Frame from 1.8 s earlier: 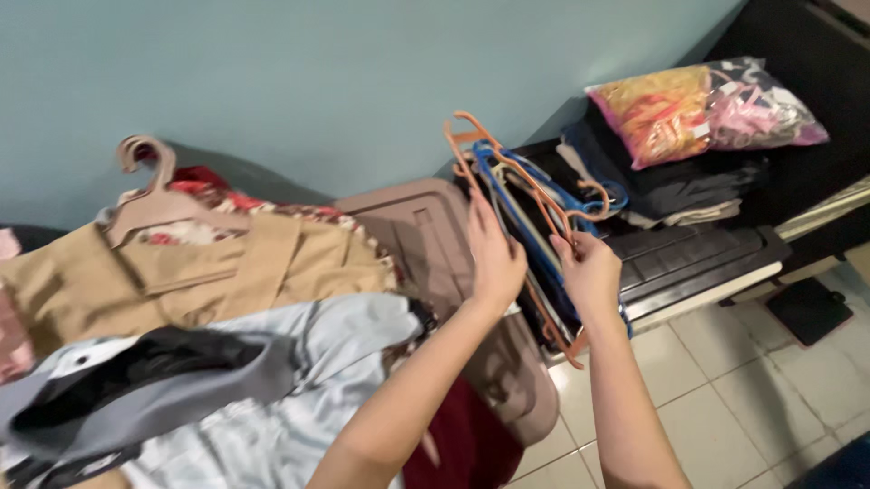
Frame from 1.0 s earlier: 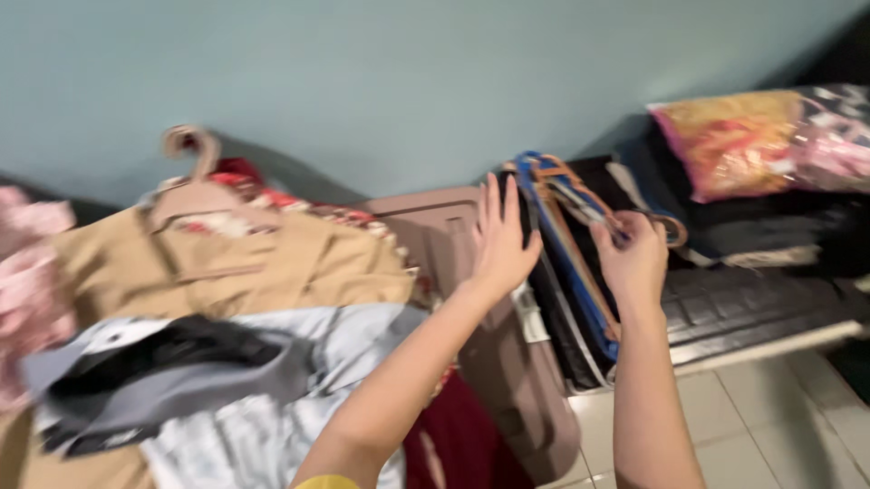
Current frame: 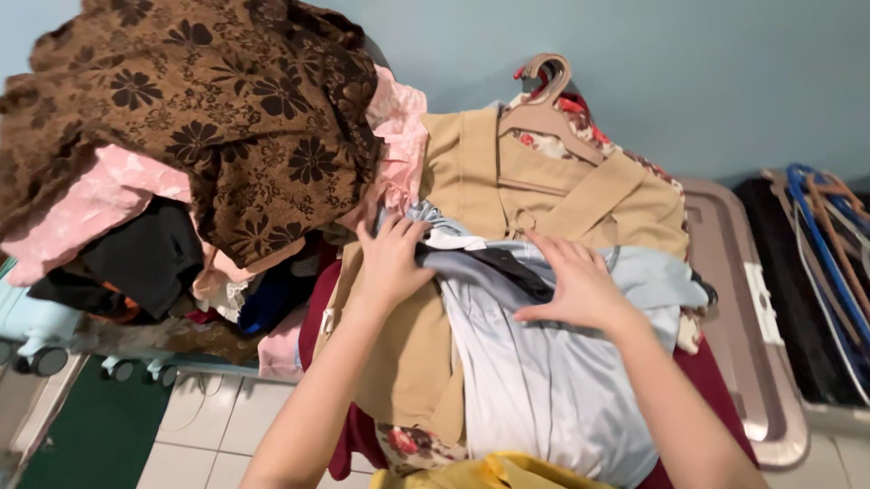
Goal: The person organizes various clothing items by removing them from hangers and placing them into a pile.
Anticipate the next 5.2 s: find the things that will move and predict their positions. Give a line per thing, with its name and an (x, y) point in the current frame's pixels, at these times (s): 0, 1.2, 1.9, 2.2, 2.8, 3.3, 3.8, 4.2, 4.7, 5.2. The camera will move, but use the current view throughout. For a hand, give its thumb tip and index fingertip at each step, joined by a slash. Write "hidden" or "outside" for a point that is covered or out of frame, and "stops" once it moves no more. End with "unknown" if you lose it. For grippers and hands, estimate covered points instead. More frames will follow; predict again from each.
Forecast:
light blue and gray jersey: (537, 333) (218, 41) (192, 145) (206, 133) stops
tan blouse: (517, 204) (517, 204) (517, 204) (517, 204) (490, 302) (513, 304) (514, 275) (530, 286) (542, 310) (527, 288)
beige plastic hanger: (541, 125) (541, 125) (541, 125) (541, 125) (539, 148) (534, 177) (530, 163) (519, 169) (473, 258) (526, 206)
floral dress: (578, 136) (578, 136) (578, 136) (578, 136) (578, 136) (578, 136) (596, 161) (595, 168) (620, 240) (635, 227)
stack of maroon and other clothes on hangers: (700, 394) (700, 394) (700, 394) (700, 394) (700, 394) (700, 394) (556, 136) (545, 158) (528, 251) (541, 239)
left hand: (432, 268)/(426, 224) outside (175, 29)/(150, 22) (195, 29)/outside (541, 158)/(517, 105) (559, 164)/(523, 151) (542, 128)/(493, 93) (527, 135)/(488, 113) (494, 203)/(491, 172) (551, 199)/(537, 159)
right hand: (520, 317)/(532, 231) outside (250, 93)/(239, 52) (446, 125)/(459, 84) (611, 216)/(626, 198) (652, 184)/(654, 188) (591, 164)/(577, 189) (574, 188)/(558, 212) (563, 200)/(565, 206) (569, 214)/(572, 211)

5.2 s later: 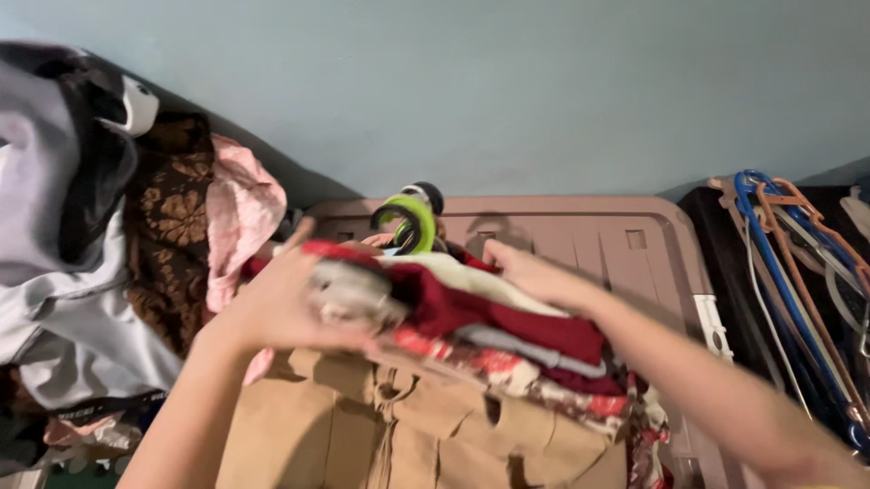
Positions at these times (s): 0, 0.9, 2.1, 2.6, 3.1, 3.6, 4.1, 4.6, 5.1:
tan blouse: (408, 428) (425, 417) (427, 413) (436, 400) (379, 367) stops
beige plastic hanger: (381, 340) (402, 256) (344, 266) (311, 232) (497, 313) (677, 270) outside outside (800, 412)
floral dress: (503, 369) (496, 279) stops
stack of maroon and other clothes on hangers: (462, 312) outside stops
left hand: (386, 353)/(387, 277) (388, 254)/(383, 205) (353, 177)/(342, 193) (304, 143)/(317, 159) (506, 215)/(478, 215) (446, 245)/(425, 213) (865, 317)/(814, 214) (831, 311)/(778, 233) (643, 271)/(648, 211)
right hand: (487, 282)/(495, 272) (521, 296)/(542, 274) (604, 283)/(603, 278) (561, 317)/(564, 311) (520, 283)/(541, 237) (672, 263)/(715, 220) outside outside (702, 329)/(702, 281)

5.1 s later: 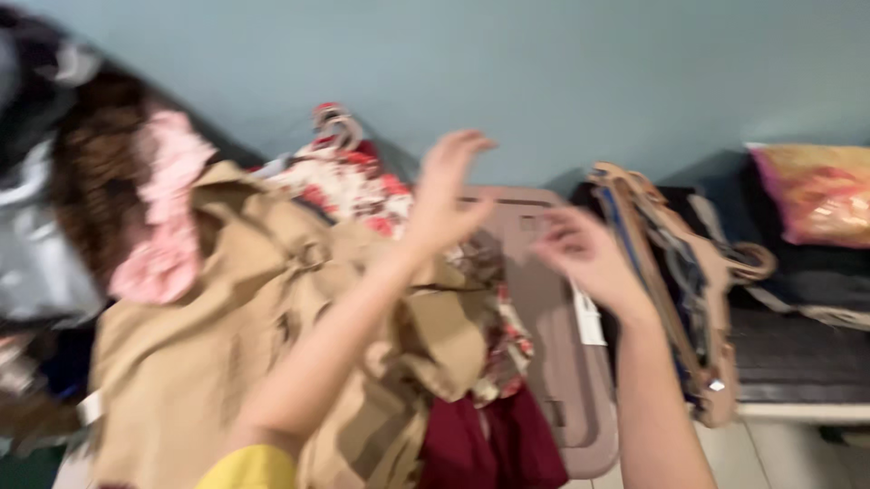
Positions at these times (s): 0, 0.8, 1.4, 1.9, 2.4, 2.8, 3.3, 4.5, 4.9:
tan blouse: (279, 326) (298, 351) (293, 197) outside outside outside stops
floral dress: (347, 190) (347, 190) (347, 190) (347, 190) (347, 190) (347, 190) (286, 334) (313, 254) (303, 320)
beige plastic hanger: hidden hidden hidden hidden hidden hidden (306, 144) hidden (332, 287)
left hand: (487, 198)/(484, 146) (223, 198)/(220, 181) (225, 328)/(190, 244) outside outside outside (185, 171)/(159, 132) unknown
right hand: (538, 253)/(543, 219) (269, 256)/(291, 194) (58, 63)/(51, 44) outside outside (35, 158)/(11, 100) (392, 207)/(411, 189) (430, 47)/(431, 32) (372, 259)/(380, 238)

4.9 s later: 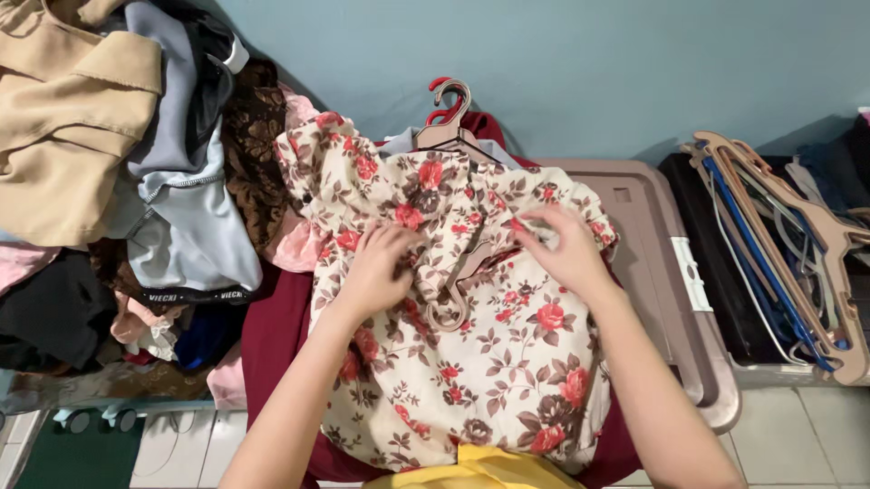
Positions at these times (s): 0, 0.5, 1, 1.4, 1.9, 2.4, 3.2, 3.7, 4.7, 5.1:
floral dress: (455, 299) (455, 302) (456, 305) (454, 309) (464, 307) (466, 311) (472, 305) (463, 310) (457, 320) (450, 313)
beige plastic hanger: (473, 268) (480, 266) (480, 266) (458, 268) (523, 159) (473, 154) (452, 158) (409, 188) (472, 282) (472, 282)
left hand: (406, 266)/(421, 234) (444, 224)/(440, 220) (466, 238)/(462, 216) (438, 216)/(437, 204) (384, 187)/(383, 176) (430, 182)/(433, 136) (450, 168)/(452, 146) (428, 199)/(429, 190) (459, 289)/(466, 249) (467, 259)/(458, 238)
right hand: (517, 240)/(521, 220) (497, 236)/(504, 215) (494, 222)/(501, 208) (467, 289)/(457, 249) (524, 165)/(519, 157) (476, 159)/(475, 147) (572, 174)/(574, 163) (598, 185)/(598, 169) (484, 261)/(495, 233) (483, 258)/(511, 218)

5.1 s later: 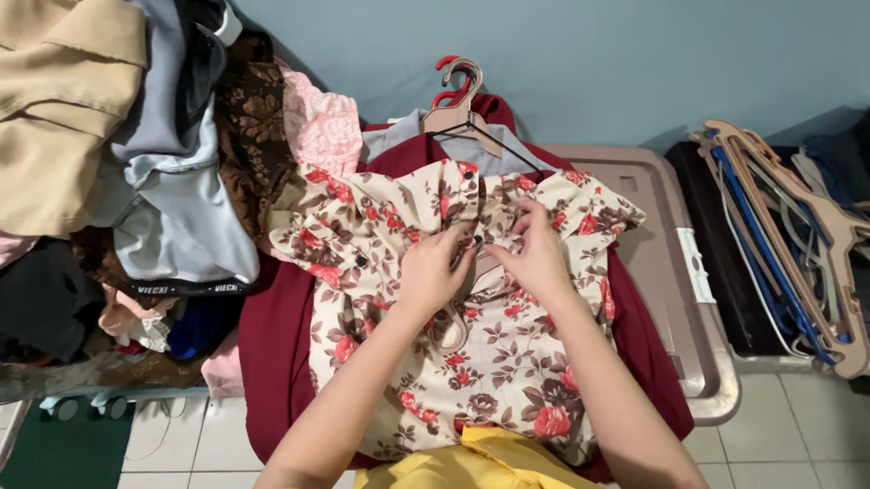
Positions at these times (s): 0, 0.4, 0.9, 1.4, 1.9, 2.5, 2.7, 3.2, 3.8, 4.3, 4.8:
floral dress: (455, 306) (457, 308) (461, 317) (463, 302) (474, 289) (480, 299) (476, 291) (473, 289) (463, 293) (471, 295) (483, 302)
beige plastic hanger: (478, 272) (478, 272) (461, 290) (553, 189) (646, 153) (615, 159) (622, 153) (535, 143) (519, 146) (536, 143) (522, 141)
left hand: (474, 251)/(465, 229) (466, 259)/(457, 240) (430, 267)/(422, 252) (352, 204)/(347, 210) (296, 151)/(321, 191) (453, 161)/(450, 186) (436, 126)/(419, 158) (422, 176)/(452, 143) (414, 153)/(426, 146) (465, 130)/(480, 109) (505, 167)/(512, 163)
right hand: (489, 250)/(519, 209) (488, 253)/(507, 217) (477, 302)/(465, 269) (543, 205)/(524, 197) (633, 168)/(626, 152) (584, 184)/(582, 170) (603, 170)/(609, 151) (541, 157)/(537, 145) (547, 172)/(552, 158) (536, 164)/(531, 145) (524, 139)/(519, 123)

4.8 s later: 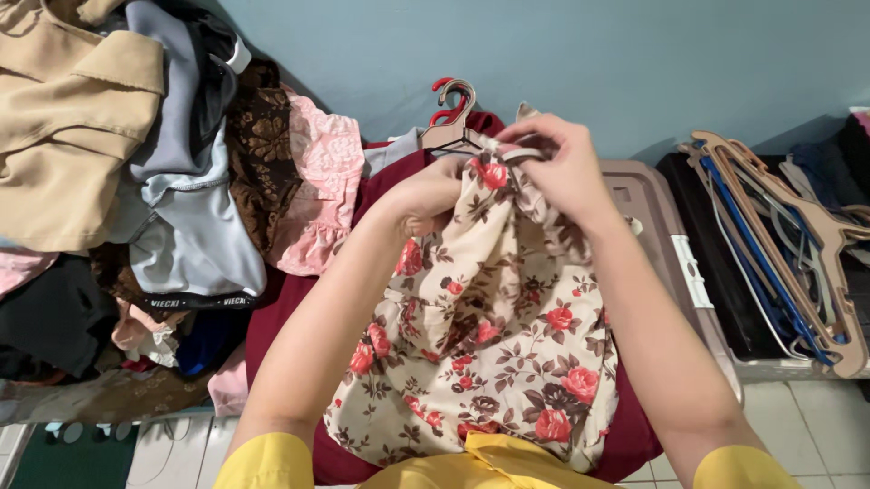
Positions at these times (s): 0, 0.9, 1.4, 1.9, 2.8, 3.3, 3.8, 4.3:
floral dress: (476, 312) (489, 307) (470, 306) (519, 235) (519, 235) (519, 235) (486, 317) (455, 298)
beige plastic hanger: (506, 156) (468, 192) (225, 89) (363, 58) (801, 221) (813, 226) (754, 184) (754, 184)
left hand: (493, 181)/(499, 177) (454, 224)/(456, 174) (172, 101)/(178, 86) (285, 14)/outside (770, 240)/(750, 177) (727, 216)/(716, 150) (428, 310)/(398, 237) (410, 246)/(349, 183)
right hand: (509, 154)/(503, 139) (562, 148)/(543, 124) (543, 155)/(540, 142) (391, 128)/(391, 75) (812, 242)/(828, 246) (792, 197)/(836, 179) (505, 275)/(511, 181) (421, 195)/(418, 180)

